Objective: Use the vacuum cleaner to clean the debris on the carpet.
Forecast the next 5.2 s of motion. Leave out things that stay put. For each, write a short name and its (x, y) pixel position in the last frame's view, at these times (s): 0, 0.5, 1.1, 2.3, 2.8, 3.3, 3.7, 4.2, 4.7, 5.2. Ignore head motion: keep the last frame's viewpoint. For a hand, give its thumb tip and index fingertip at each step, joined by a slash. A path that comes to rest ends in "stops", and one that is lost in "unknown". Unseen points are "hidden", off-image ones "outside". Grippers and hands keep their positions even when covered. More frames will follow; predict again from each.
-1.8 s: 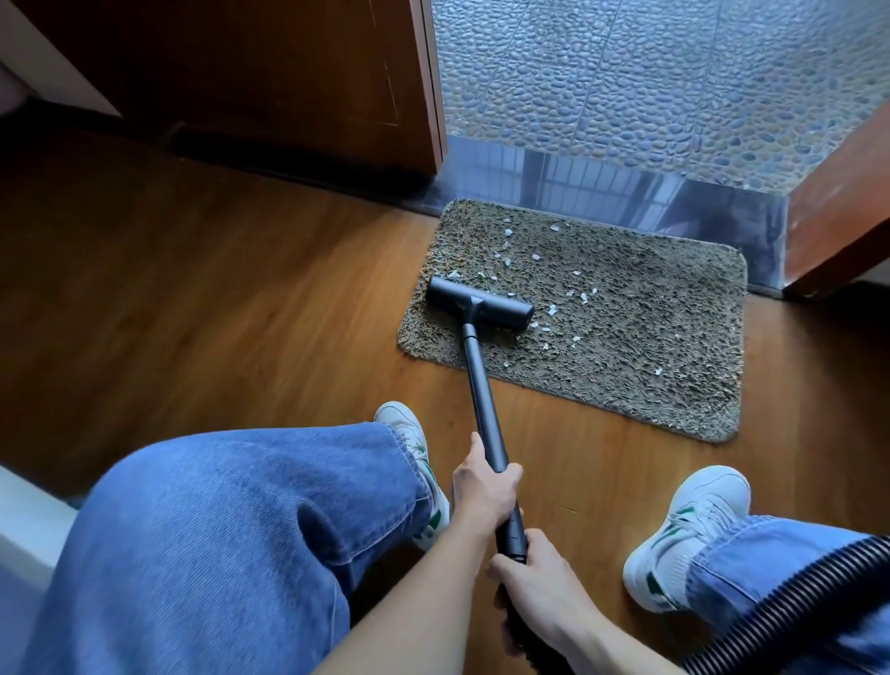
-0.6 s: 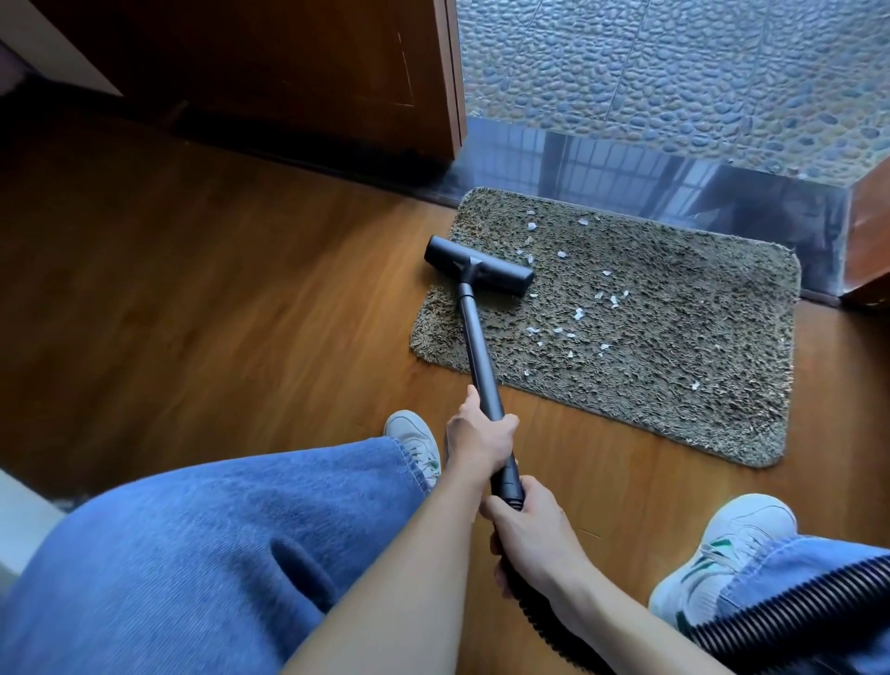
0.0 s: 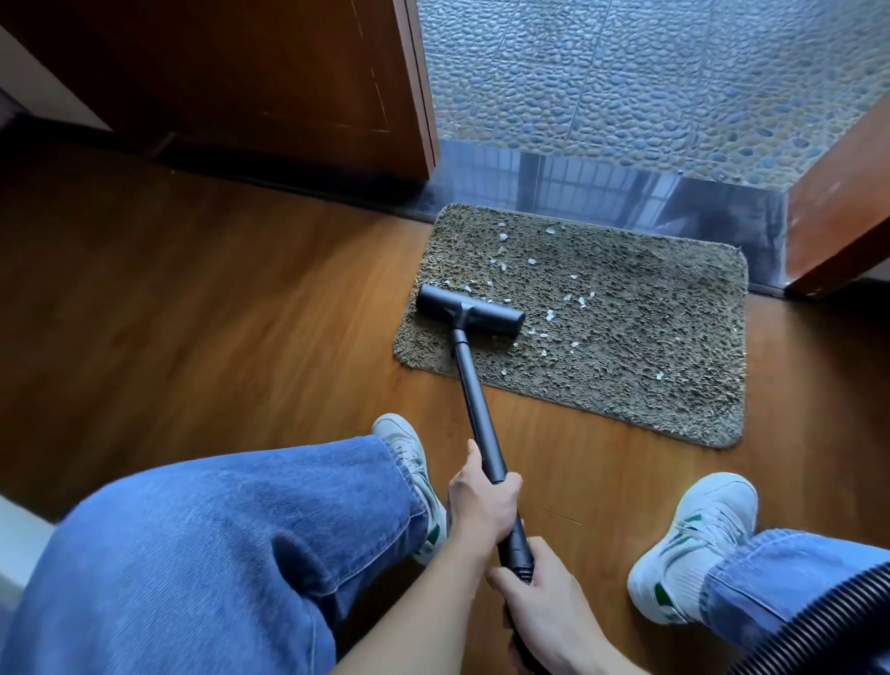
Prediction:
black vacuum wand with floor nozzle: (476, 404) (480, 350) (467, 371) (482, 385) (530, 369) (513, 367) (500, 342) (495, 290) (471, 348) (462, 336)
left hand: (508, 473)/(465, 438) (512, 405)/(474, 379) (499, 428)/(458, 399) (517, 450)/(476, 415) (553, 432)/(512, 396) (538, 433)/(500, 400) (524, 397)/(492, 369) (505, 341)/(482, 307) (484, 410)/(457, 369) (479, 398)/(452, 359)
right hand: (493, 575)/(509, 579) (488, 477)/(499, 489) (480, 507)/(492, 513) (489, 534)/(502, 547) (524, 504)/(530, 521) (512, 505)/(520, 522) (503, 461)/(511, 474) (474, 379)/(475, 393) (451, 463)/(454, 480) (443, 444)/(450, 465)

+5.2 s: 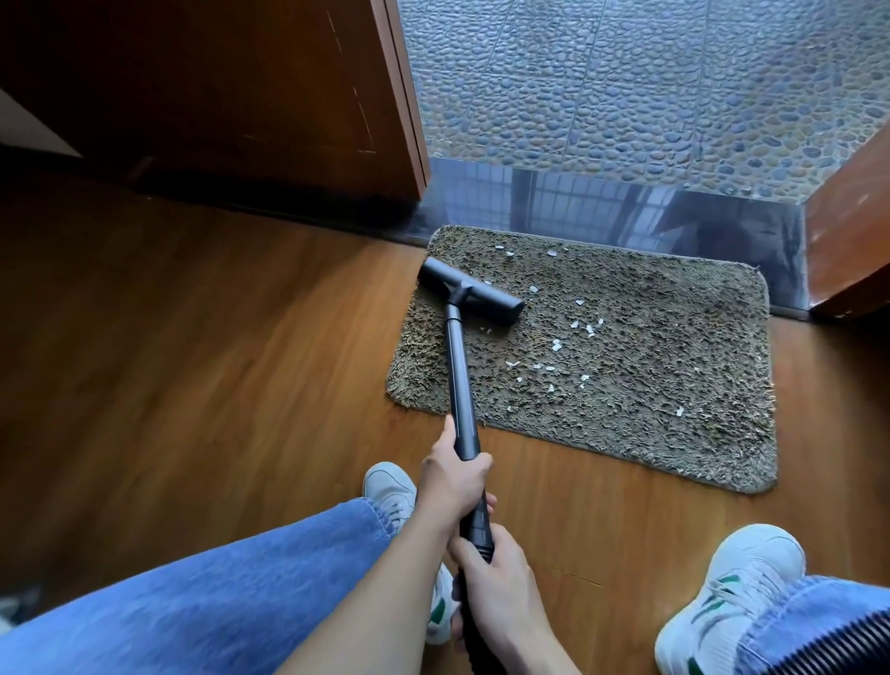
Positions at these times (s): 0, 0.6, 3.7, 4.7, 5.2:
black vacuum wand with floor nozzle: (462, 390) (480, 361) (454, 471) (460, 382) (460, 384)
left hand: (484, 459)/(451, 411) (491, 429)/(464, 381) (478, 554)/(440, 498) (478, 450)/(450, 411) (477, 452)/(448, 415)
right hand: (445, 538)/(453, 555) (455, 499)/(458, 516) (443, 664)/(440, 672) (442, 525)/(444, 536) unknown

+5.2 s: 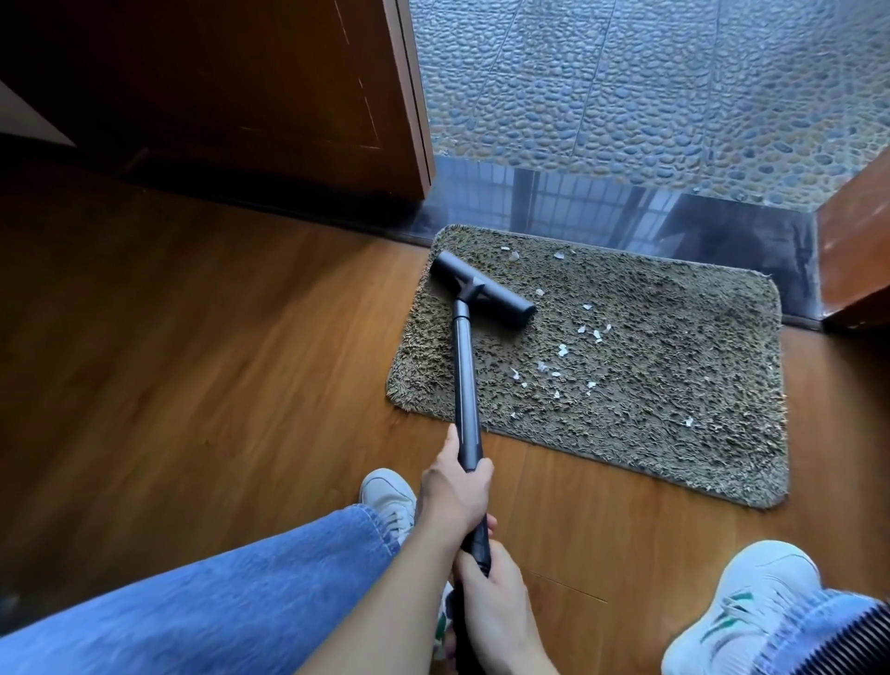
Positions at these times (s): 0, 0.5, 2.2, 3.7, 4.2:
black vacuum wand with floor nozzle: (466, 390) (472, 361) (508, 290) (489, 273) (448, 315)
left hand: (483, 462)/(452, 422) (501, 427)/(458, 385) (517, 342)/(492, 322) (497, 323)/(475, 306) (457, 385)/(445, 375)

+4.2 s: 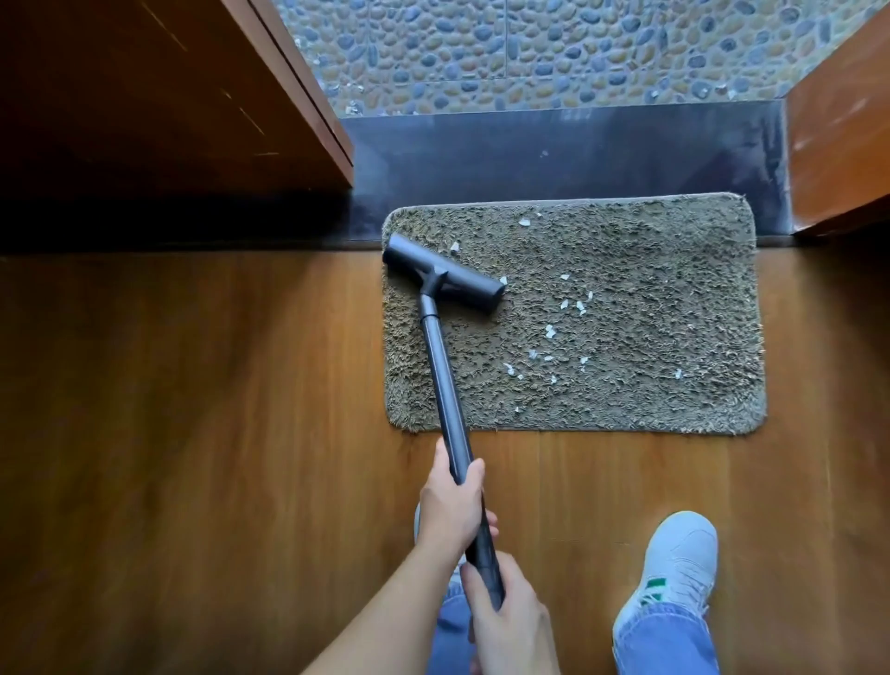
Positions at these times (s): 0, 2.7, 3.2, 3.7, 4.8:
black vacuum wand with floor nozzle: (446, 397) (440, 398) (440, 479) (443, 458) (493, 415)
gray-green shaggy doormat: (573, 316) (573, 316) (569, 335) (570, 346) (570, 346)
left hand: (478, 467)/(458, 445) (467, 459)/(435, 431) (478, 548)/(477, 528) (478, 526)/(458, 494) (517, 476)/(480, 438)

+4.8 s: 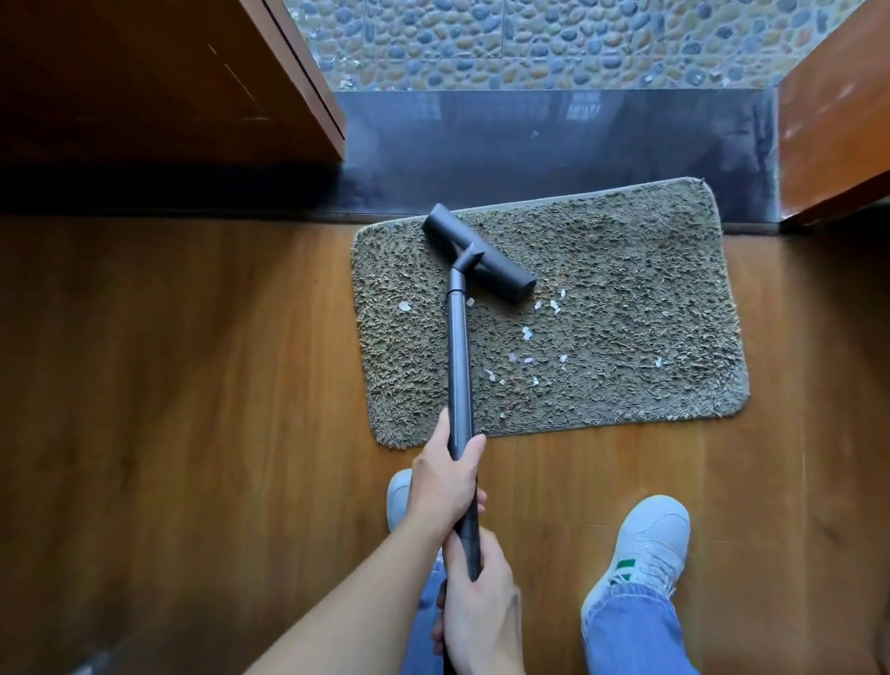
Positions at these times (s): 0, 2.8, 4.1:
black vacuum wand with floor nozzle: (460, 376) (470, 405) (388, 517)
left hand: (481, 438)/(449, 402) (497, 456)/(462, 426) (430, 574)/(410, 549)
right hand: (449, 529)/(448, 525) (473, 555)/(471, 581) outside

